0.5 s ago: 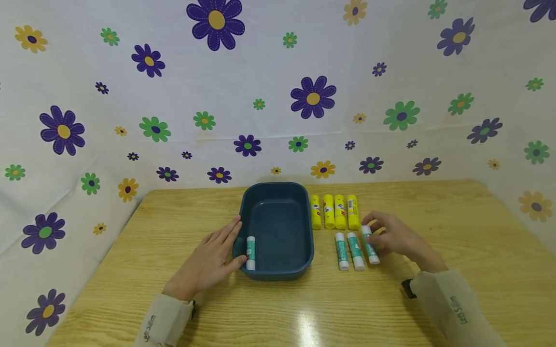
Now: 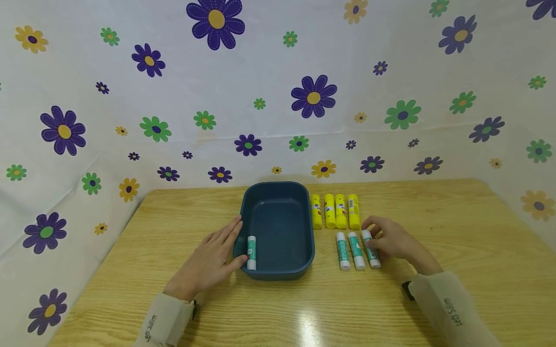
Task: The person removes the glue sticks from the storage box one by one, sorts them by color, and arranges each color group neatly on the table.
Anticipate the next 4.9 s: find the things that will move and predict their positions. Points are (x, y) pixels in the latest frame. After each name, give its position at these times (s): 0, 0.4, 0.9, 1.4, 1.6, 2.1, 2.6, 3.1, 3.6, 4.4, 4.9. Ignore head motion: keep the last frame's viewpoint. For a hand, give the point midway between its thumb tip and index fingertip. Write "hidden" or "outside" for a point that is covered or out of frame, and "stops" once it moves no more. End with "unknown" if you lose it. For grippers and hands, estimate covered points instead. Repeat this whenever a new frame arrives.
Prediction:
green and white glue stick: (252, 253) (252, 253) (252, 253) (252, 253) (252, 253) (252, 253) (252, 253) (252, 253) (257, 259) (259, 256) (271, 236)
right hand: (362, 236) (365, 224) (332, 201) (297, 208) (288, 213) (270, 225) (259, 235) (258, 240) (256, 249) (255, 248) (266, 226)

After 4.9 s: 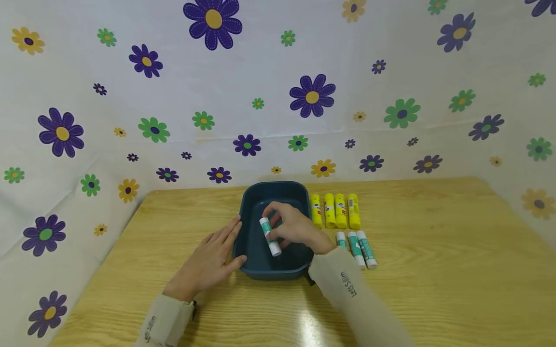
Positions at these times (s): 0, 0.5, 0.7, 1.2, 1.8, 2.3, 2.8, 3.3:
green and white glue stick: (270, 236) (281, 230) (287, 227) (302, 223) (325, 221) (345, 224) (361, 228) (378, 236)
right hand: (266, 226) (277, 220) (284, 217) (298, 213) (321, 211) (339, 213) (354, 216) (369, 225)

